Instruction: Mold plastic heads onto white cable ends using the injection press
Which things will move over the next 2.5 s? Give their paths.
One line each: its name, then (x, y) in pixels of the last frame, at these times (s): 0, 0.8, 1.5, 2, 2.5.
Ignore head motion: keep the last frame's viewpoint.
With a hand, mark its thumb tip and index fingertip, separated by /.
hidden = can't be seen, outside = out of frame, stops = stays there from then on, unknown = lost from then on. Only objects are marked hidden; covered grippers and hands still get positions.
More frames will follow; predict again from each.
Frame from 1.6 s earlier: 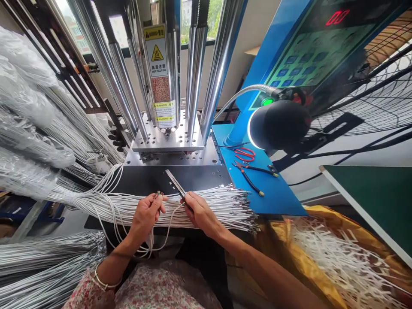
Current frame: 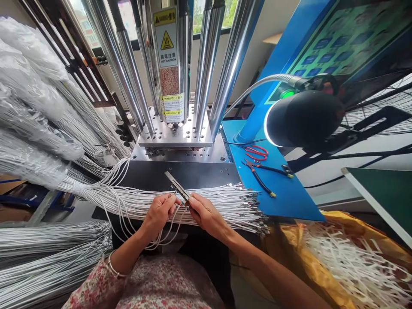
left hand: (177, 194)/(180, 204) (175, 196)/(178, 207) (174, 189)/(176, 196) stops
right hand: (189, 197)/(194, 209) (188, 202)/(193, 213) (189, 199)/(184, 189) (187, 200)/(182, 189) (187, 197)/(179, 190)

